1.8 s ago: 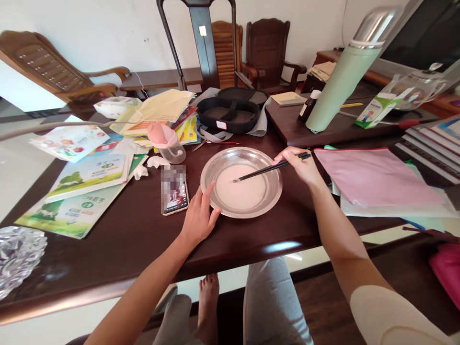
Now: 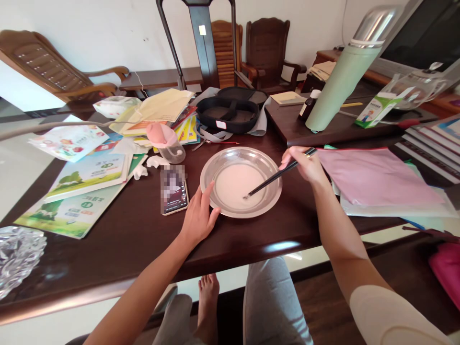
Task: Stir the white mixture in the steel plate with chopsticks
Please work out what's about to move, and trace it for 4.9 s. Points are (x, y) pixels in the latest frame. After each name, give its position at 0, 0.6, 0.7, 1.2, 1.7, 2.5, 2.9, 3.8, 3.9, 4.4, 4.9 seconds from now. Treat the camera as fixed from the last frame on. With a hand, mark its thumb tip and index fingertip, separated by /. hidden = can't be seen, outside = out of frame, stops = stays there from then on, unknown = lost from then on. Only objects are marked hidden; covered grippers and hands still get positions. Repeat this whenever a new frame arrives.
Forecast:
black chopsticks: (280, 173) (269, 174) (271, 167) (272, 166) (271, 167) (272, 174) (283, 169) (284, 164) (284, 170) (283, 170) (288, 166)
right hand: (288, 148)/(282, 162) (279, 155)/(273, 166) (281, 151)/(275, 162) (282, 150)/(276, 161) (281, 151)/(275, 162) (282, 151)/(276, 164) (293, 142)/(286, 158) (295, 140)/(287, 156) (292, 144)/(286, 159) (292, 144)/(286, 159) (297, 140)/(290, 157)

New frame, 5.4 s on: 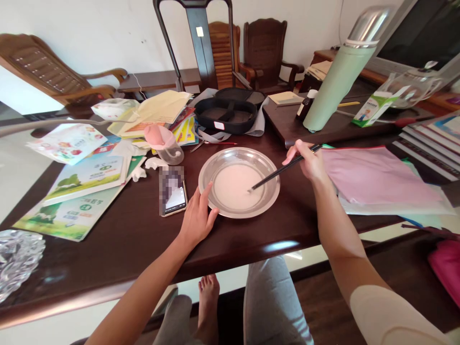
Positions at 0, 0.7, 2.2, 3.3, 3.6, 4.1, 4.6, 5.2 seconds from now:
black chopsticks: (285, 168) (264, 175) (270, 174) (264, 174) (281, 170) (281, 169) (279, 166) (280, 170)
right hand: (296, 139)/(286, 160) (274, 159)/(269, 170) (279, 154)/(277, 169) (274, 158)/(272, 169) (291, 144)/(289, 163) stops

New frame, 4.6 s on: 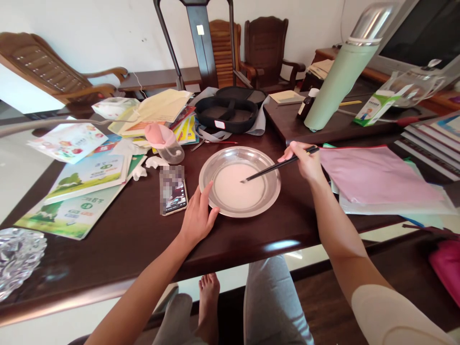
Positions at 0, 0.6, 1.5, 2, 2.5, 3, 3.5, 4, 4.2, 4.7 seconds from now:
black chopsticks: (280, 165) (280, 170) (276, 164) (277, 165) (274, 164) (272, 165) (271, 167) (269, 168) (280, 172) (281, 169)
right hand: (290, 143)/(286, 160) (290, 143)/(287, 163) (286, 145)/(283, 161) (286, 145)/(283, 160) (283, 146)/(280, 161) (282, 149)/(279, 162) (280, 150)/(278, 163) (278, 152)/(276, 164) (288, 146)/(286, 165) (290, 143)/(288, 163)

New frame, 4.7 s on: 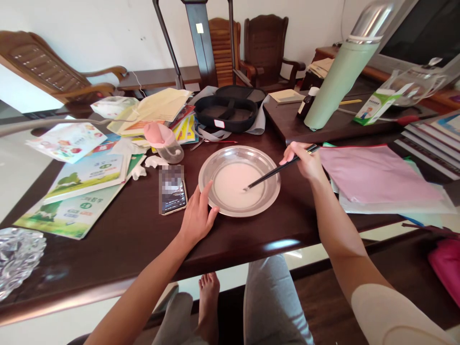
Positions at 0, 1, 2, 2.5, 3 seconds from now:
black chopsticks: (281, 169) (277, 165) (274, 164) stops
right hand: (290, 142)/(288, 162) (288, 142)/(284, 160) (284, 144)/(281, 160) stops

